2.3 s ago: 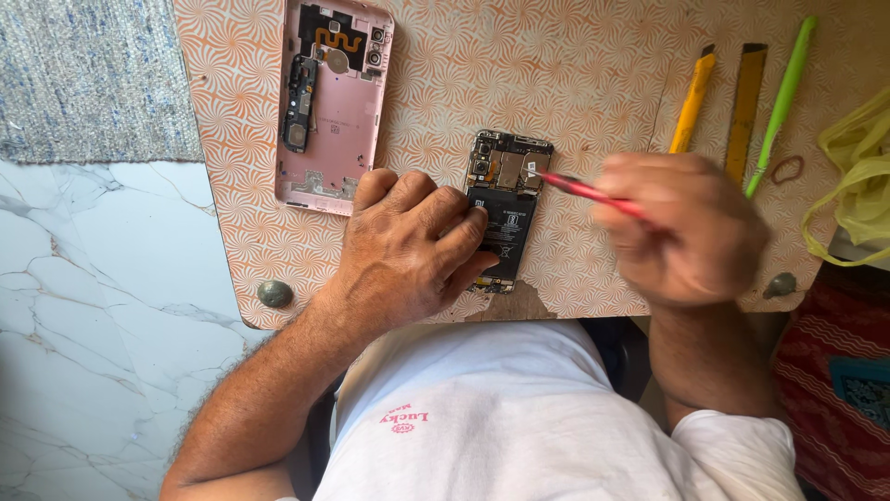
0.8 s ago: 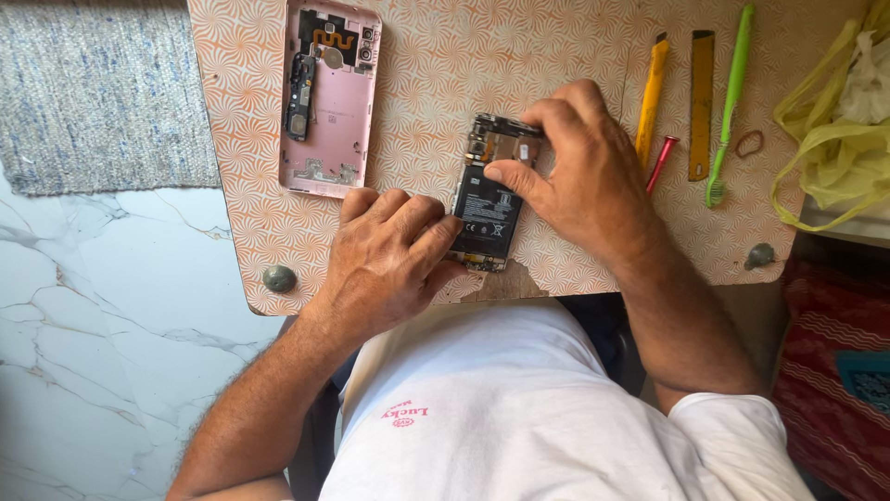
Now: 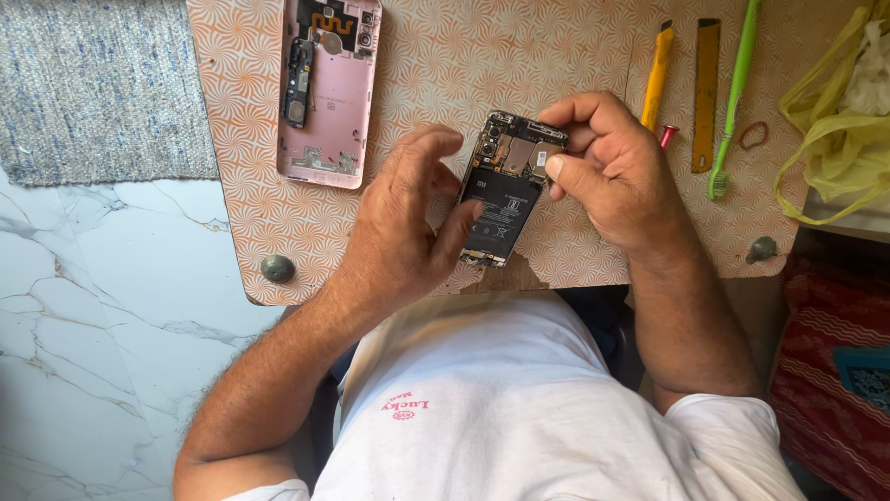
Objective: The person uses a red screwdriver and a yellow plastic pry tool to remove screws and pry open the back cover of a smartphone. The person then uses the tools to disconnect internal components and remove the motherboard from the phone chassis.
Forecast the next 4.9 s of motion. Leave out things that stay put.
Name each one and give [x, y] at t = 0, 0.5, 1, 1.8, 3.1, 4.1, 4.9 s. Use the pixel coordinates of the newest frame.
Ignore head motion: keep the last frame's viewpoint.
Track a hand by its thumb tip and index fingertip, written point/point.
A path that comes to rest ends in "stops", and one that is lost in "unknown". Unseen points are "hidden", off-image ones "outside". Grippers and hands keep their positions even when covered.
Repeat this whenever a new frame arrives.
opened smartphone chassis with battery: [506, 188] [513, 212] [515, 215] [498, 211] [494, 210] [496, 196] [511, 188]
small black motherboard cover bracket: [537, 131] [539, 160] [545, 167] [536, 151] hidden [549, 105] [355, 88]
left hand: [474, 207]/[456, 137] [482, 211]/[493, 168] [486, 217]/[498, 179] [483, 210]/[488, 167] [489, 206]/[485, 162] [489, 198]/[465, 125] [510, 195]/[478, 143]
right hand: [555, 161]/[548, 121] [562, 196]/[568, 151] [568, 203]/[579, 158] [534, 157]/[538, 136] [522, 132]/[526, 137] [557, 104]/[583, 73] [370, 74]/[375, 69]

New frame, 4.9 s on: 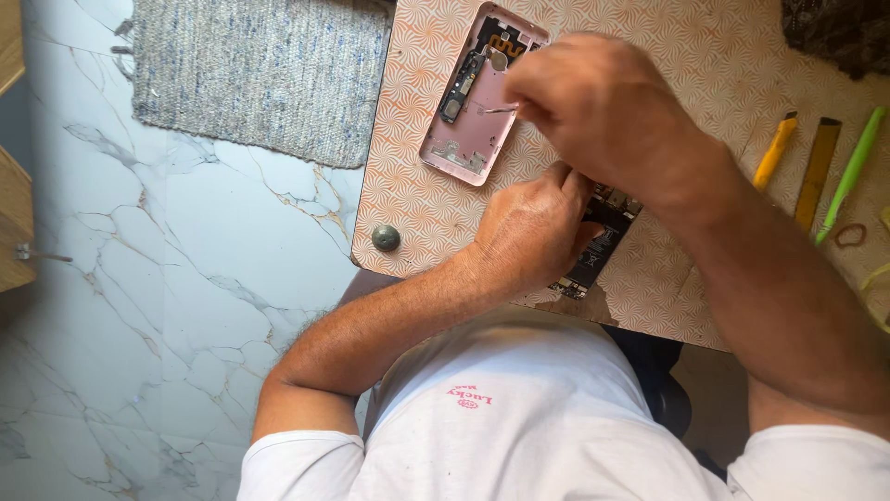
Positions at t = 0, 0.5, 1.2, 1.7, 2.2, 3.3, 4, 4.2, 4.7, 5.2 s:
opened smartphone chassis with battery: [601, 230] [596, 233] [603, 241] [606, 246] [607, 255] [608, 264] stops
left hand: [597, 235]/[581, 182] [589, 238]/[583, 164] [591, 247]/[591, 204] [592, 249]/[597, 206] [594, 254]/[603, 208] [599, 258]/[613, 221] stops
right hand: [514, 101]/[521, 98] [618, 103]/[637, 86] [669, 232]/[671, 189] [673, 240]/[679, 201] [678, 247]/[685, 211] [679, 247]/[687, 215] [684, 253]/[695, 224] stops

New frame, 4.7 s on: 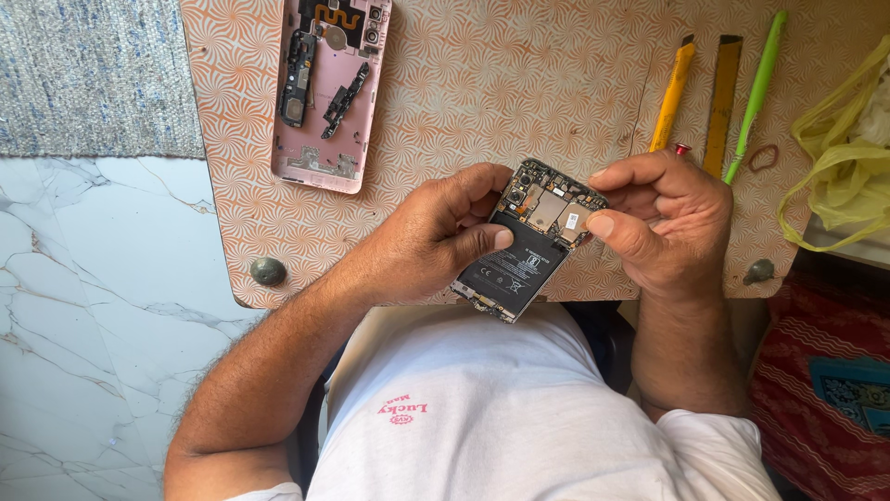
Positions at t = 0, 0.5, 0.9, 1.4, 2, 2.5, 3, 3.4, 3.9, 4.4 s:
opened smartphone chassis with battery: [528, 239] [529, 239] [527, 239] [527, 239] [530, 238] [544, 247] [550, 245] [543, 244] [540, 224] [528, 225]
left hand: [509, 234]/[527, 187] [508, 236]/[525, 189] [507, 234]/[524, 186] [507, 235]/[523, 189] [506, 236]/[524, 196] [512, 255]/[525, 220] [510, 255]/[520, 218] [502, 247]/[515, 212] [507, 232]/[514, 195] [503, 227]/[518, 184]
right hand: [601, 217]/[607, 183] [601, 213]/[607, 179] [602, 213]/[606, 181] [613, 207]/[606, 185] [612, 226]/[603, 190] [605, 257]/[608, 213] [608, 266]/[615, 228] [599, 269]/[609, 229] [607, 220]/[614, 190] [603, 204]/[608, 180]

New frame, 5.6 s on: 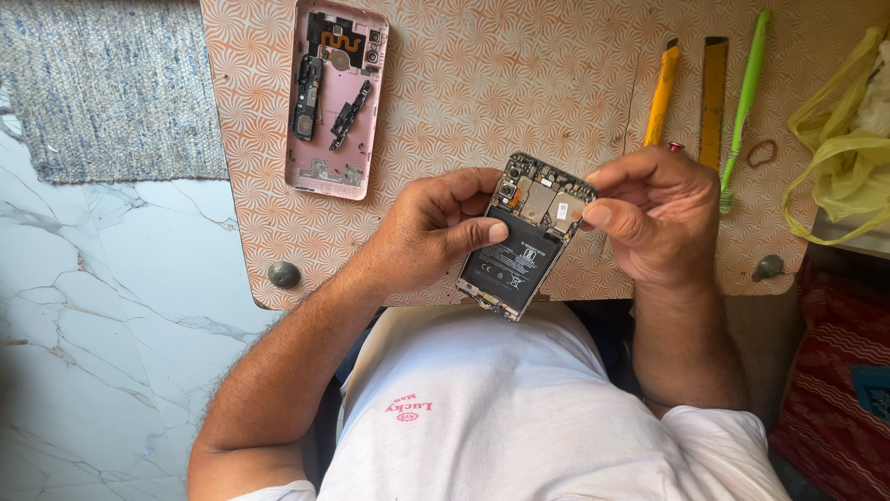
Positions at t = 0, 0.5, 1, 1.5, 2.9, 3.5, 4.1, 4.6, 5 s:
yellow utility knife: [662, 96] [662, 96] [662, 96] [662, 96] [654, 106] [652, 130] [726, 109] [784, 122] [804, 159]
right hand: [598, 207]/[603, 185] [592, 232]/[606, 204] [597, 212]/[606, 189] [570, 220]/[595, 179] [646, 117]/[665, 75] [695, 105]/[683, 91] [728, 104]/[764, 96] [751, 132]/[751, 117] [779, 186]/[808, 151]

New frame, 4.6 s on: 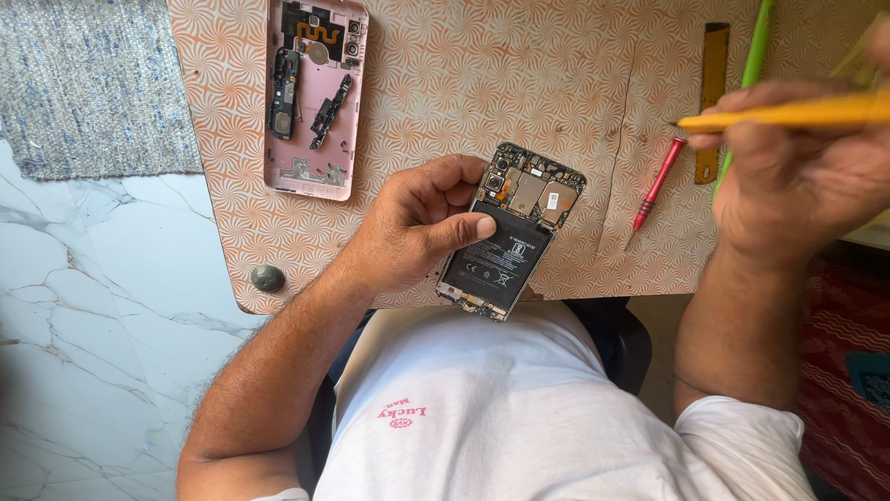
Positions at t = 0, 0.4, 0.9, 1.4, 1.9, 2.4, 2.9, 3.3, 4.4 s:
yellow utility knife: [786, 114] [806, 155] [778, 186] [739, 215] [661, 246] [683, 234] [657, 229] [657, 246] [635, 273]
right hand: [751, 124]/[751, 107] [779, 182]/[810, 144] [753, 185]/[761, 155] [690, 210]/[708, 186] [604, 236]/[623, 217] [625, 225]/[642, 205] [606, 229]/[619, 207] [607, 245]/[617, 223] [601, 287]/[596, 259]

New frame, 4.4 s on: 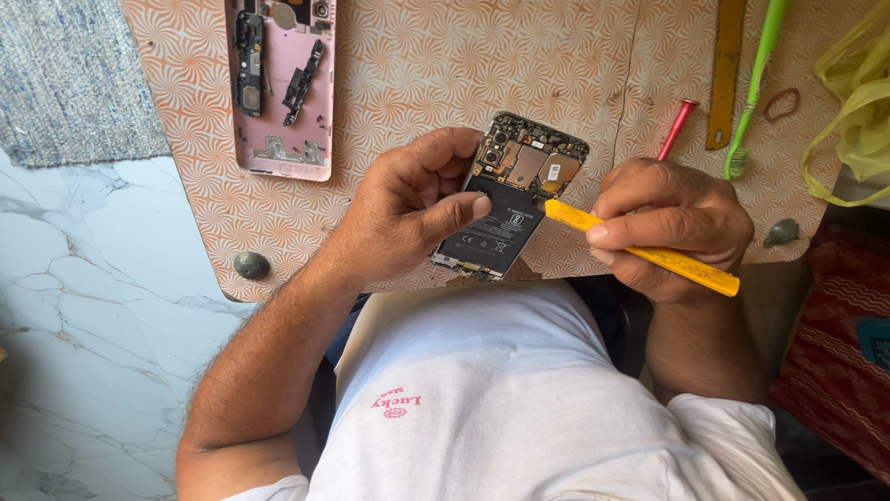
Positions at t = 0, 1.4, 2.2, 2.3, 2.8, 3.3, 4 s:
opened smartphone chassis with battery: [509, 196] [508, 196] [516, 201] [518, 202] [530, 204] stops
yellow utility knife: [641, 248] [707, 217] [720, 214] [727, 214] [719, 187] [706, 154] [684, 57]
left hand: [483, 206]/[497, 150] [477, 198]/[492, 143] [480, 209]/[498, 158] [482, 211]/[498, 158] [494, 221]/[508, 169] [498, 218]/[514, 166] [506, 209]/[521, 154]
right hand: [604, 263]/[599, 233] [660, 200]/[687, 185] [670, 209]/[687, 188] [670, 212]/[690, 187] [653, 199]/[671, 160] [631, 168]/[650, 134] [635, 98]/[630, 78]

